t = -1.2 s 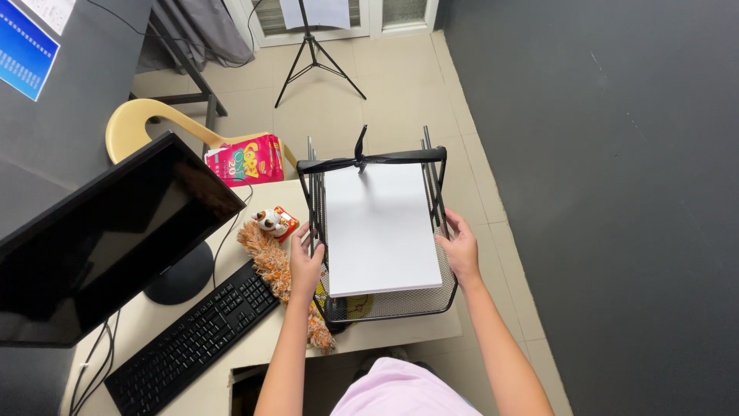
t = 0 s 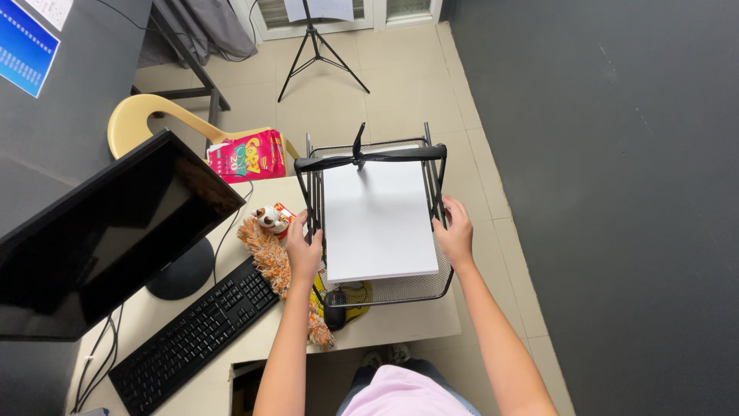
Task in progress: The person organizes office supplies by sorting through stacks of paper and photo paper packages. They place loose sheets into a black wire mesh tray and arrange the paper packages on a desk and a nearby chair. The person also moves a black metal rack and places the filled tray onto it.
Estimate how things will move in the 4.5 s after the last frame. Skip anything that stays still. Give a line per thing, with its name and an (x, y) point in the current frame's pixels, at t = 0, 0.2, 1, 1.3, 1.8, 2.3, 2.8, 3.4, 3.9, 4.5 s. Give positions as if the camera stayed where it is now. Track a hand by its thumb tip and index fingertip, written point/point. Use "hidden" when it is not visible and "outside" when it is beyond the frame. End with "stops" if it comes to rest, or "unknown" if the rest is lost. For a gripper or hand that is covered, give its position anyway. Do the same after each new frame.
black wire mesh tiered tray rack: (375, 225) (375, 223) (373, 217) (373, 212) (373, 206) (374, 203) (373, 202) (372, 206) stops
stack of white paper sheets: (379, 217) (377, 211) (375, 206) (375, 201) (375, 194) (374, 189) (374, 186) (373, 188) (360, 197) (367, 195)
left hand: (320, 232)/(306, 211) (319, 227)/(308, 214) (321, 222)/(302, 196) (321, 214)/(304, 197) (322, 207)/(305, 196) (323, 203)/(303, 195) (324, 201)/(302, 196) (320, 204)/(302, 200) (311, 289)/(294, 275) (345, 254)/(347, 244)
right hand: (435, 219)/(443, 194) (434, 215)/(442, 197) (428, 209)/(441, 180) (428, 203)/(440, 179) (427, 199)/(442, 183) (426, 195)/(443, 186) (425, 191)/(444, 183) (425, 195)/(442, 184) (412, 262)/(416, 239) (386, 254)/(380, 238)

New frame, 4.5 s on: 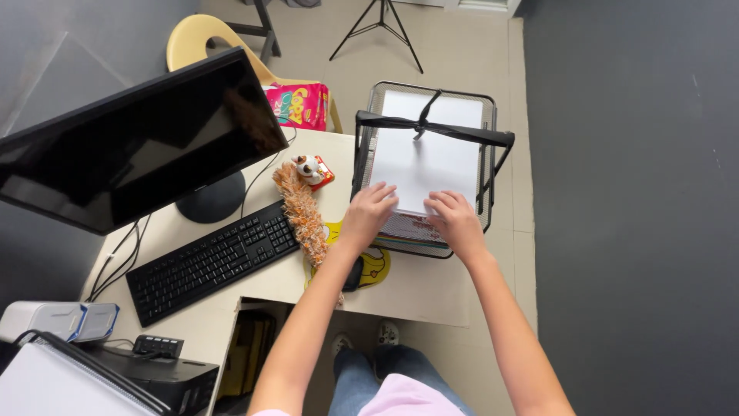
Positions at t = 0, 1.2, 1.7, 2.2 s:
left hand: (390, 210)/(394, 200) (401, 224)/(409, 207) (409, 219)/(422, 207) (413, 222)/(431, 194)
right hand: (429, 219)/(428, 202) (443, 111)/(435, 107) (436, 114)/(423, 109) (431, 116)/(427, 114)

